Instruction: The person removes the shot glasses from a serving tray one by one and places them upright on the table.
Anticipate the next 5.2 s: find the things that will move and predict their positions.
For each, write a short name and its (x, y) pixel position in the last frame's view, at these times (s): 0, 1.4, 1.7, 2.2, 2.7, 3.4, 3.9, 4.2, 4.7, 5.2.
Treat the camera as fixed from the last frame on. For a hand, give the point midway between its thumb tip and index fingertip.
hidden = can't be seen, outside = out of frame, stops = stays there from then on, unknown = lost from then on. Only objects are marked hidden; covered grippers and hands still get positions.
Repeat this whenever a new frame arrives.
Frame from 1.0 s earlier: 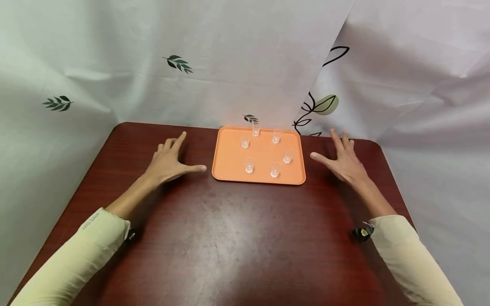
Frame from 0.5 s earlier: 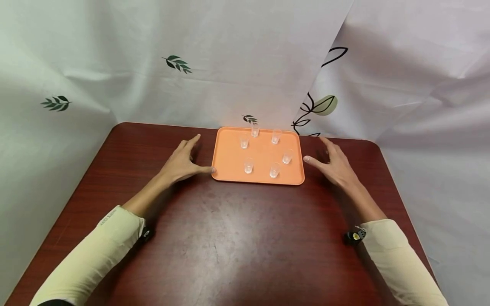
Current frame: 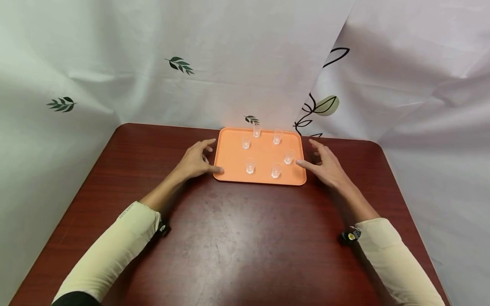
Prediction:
clear shot glass: (289, 158) (290, 158) (292, 155) (304, 146) (312, 142) stops
right hand: (302, 149) (286, 154) (286, 153) (300, 143) (309, 137) (310, 136) (312, 136) (316, 139) (321, 146) (308, 157)

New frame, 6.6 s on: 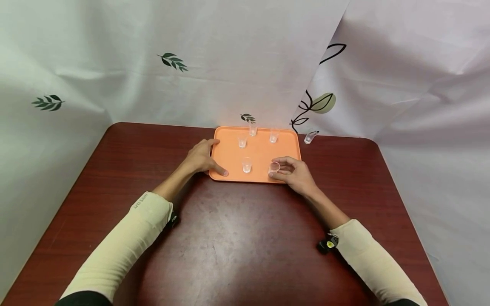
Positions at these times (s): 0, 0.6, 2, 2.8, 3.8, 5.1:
clear shot glass: (274, 169) (280, 166) (317, 150) (325, 142) stops
right hand: (268, 169) (274, 167) (315, 145) (323, 138) (326, 137) (310, 147)

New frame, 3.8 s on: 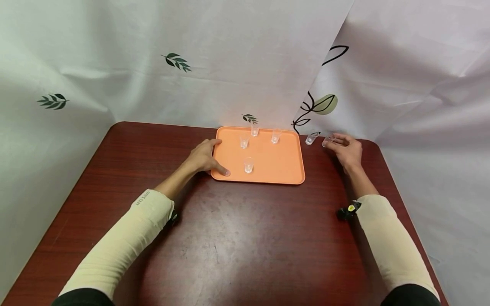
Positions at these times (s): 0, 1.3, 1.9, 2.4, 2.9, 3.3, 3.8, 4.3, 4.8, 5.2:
clear shot glass: (276, 136) (276, 136) (276, 136) (276, 136) (276, 136) (277, 135) (277, 136) (281, 141) (288, 146) (299, 148)
right hand: (328, 138) (312, 148) (292, 144) (283, 142) (277, 135) (273, 132) (273, 132) (277, 136) (286, 142) (298, 143)

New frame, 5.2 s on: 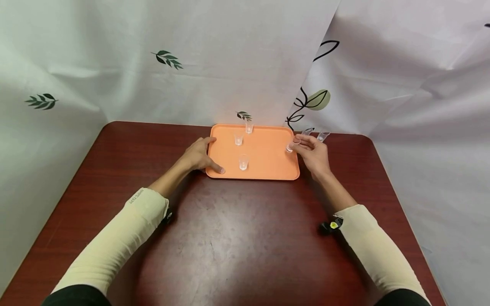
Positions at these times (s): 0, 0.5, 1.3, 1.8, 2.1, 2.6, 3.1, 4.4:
clear shot glass: (292, 144) (309, 146) (333, 143) (339, 140) stops
right hand: (291, 140) (309, 141) (334, 137) (339, 135) (340, 135) (340, 136) (342, 139) (320, 151)

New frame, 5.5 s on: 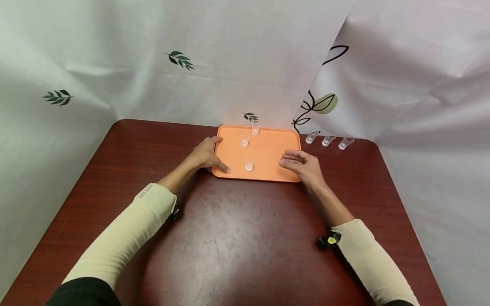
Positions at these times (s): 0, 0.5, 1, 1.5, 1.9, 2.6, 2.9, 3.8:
clear shot glass: (250, 163) (250, 163) (250, 163) (250, 163) (250, 163) (254, 163) (261, 162) (284, 161)
right hand: (281, 156) (266, 160) (255, 162) (248, 162) (245, 162) (249, 161) (256, 160) (281, 159)

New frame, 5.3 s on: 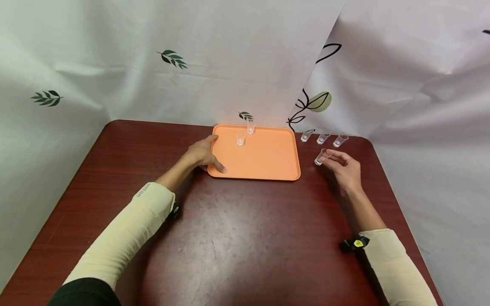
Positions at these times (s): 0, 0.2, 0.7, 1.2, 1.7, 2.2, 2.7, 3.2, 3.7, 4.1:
clear shot glass: (321, 157) (328, 156) (341, 153) (344, 154) stops
right hand: (321, 154) (328, 153) (343, 150) (346, 151) (346, 151) (348, 155) (348, 157) (347, 162) (335, 163) (322, 160)

